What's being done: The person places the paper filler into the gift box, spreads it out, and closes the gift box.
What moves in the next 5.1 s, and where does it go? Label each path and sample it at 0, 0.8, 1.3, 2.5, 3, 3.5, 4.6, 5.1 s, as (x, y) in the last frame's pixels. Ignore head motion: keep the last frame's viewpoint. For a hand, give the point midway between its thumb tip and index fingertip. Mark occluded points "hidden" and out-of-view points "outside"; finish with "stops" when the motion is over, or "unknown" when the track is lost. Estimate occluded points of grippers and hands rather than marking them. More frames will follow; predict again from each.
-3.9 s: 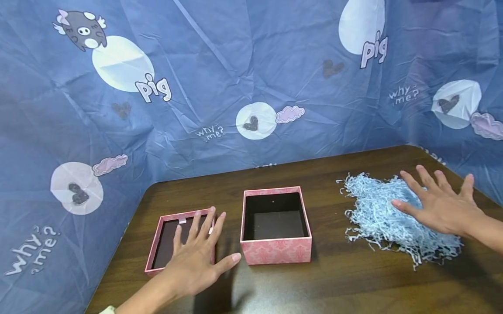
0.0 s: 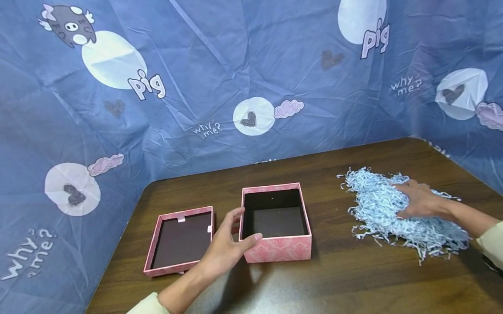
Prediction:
blue shredded paper filler: (398, 212) (400, 211) (413, 200) (423, 171) (408, 163) (400, 159) (344, 154) (320, 161)
right hand: (386, 199) (392, 194) (404, 178) (420, 150) (408, 143) (400, 137) (344, 132) (319, 139)

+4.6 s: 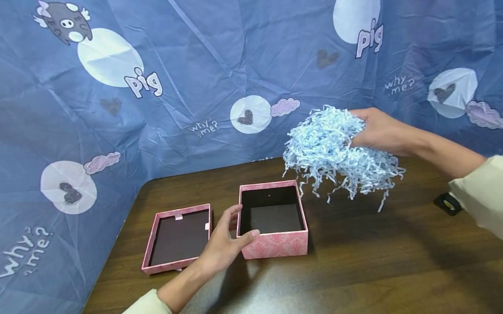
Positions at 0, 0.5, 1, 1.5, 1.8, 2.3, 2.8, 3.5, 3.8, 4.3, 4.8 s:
blue shredded paper filler: (340, 152) (316, 159) (294, 171) (282, 181) (279, 189) (272, 202) (271, 207) (270, 211) stops
right hand: (339, 130) (315, 137) (288, 152) (276, 161) (271, 171) (262, 195) (256, 218) (252, 209) (250, 205) (264, 199) (258, 212)

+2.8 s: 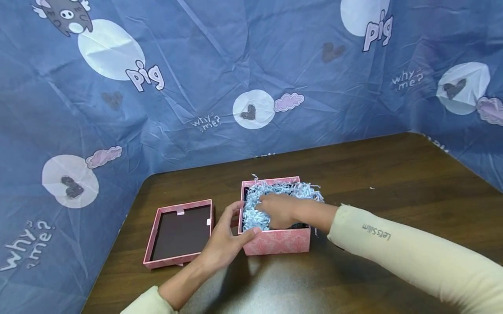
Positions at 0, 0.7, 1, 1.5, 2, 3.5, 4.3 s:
right hand: (258, 214) (254, 206) (253, 202) (267, 196) (261, 209) (254, 208) (274, 207)

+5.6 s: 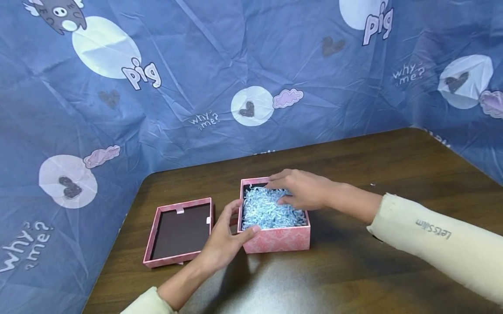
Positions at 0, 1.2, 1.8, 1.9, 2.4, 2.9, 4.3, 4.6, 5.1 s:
right hand: (269, 193) (298, 180) (320, 175) (324, 175) (343, 174) (361, 177) (371, 174) (364, 168) (355, 159)

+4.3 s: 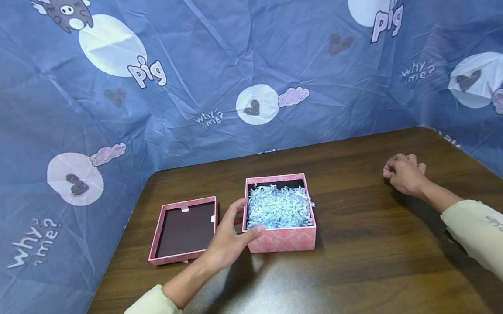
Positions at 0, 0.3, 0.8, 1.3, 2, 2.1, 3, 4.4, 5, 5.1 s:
right hand: (378, 174) (371, 168) (362, 159) (332, 156) (296, 171) (291, 175) (266, 187) (254, 207) (258, 194) (258, 191)

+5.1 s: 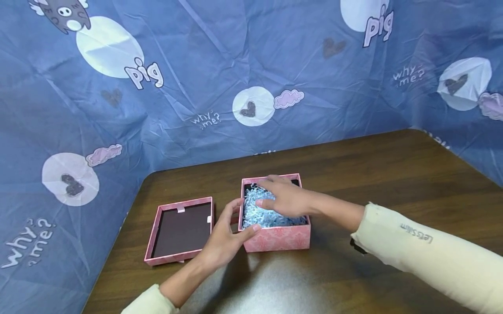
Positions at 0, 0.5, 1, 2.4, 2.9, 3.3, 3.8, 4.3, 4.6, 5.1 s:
left hand: (249, 209) (249, 209) (244, 207) (188, 203) (162, 212) (157, 223) (162, 229) (162, 225) (162, 224) (160, 218)
right hand: (254, 191) (249, 189) (244, 186) (199, 210) (184, 233) (199, 222) (195, 236) (194, 235) (192, 236) (191, 232)

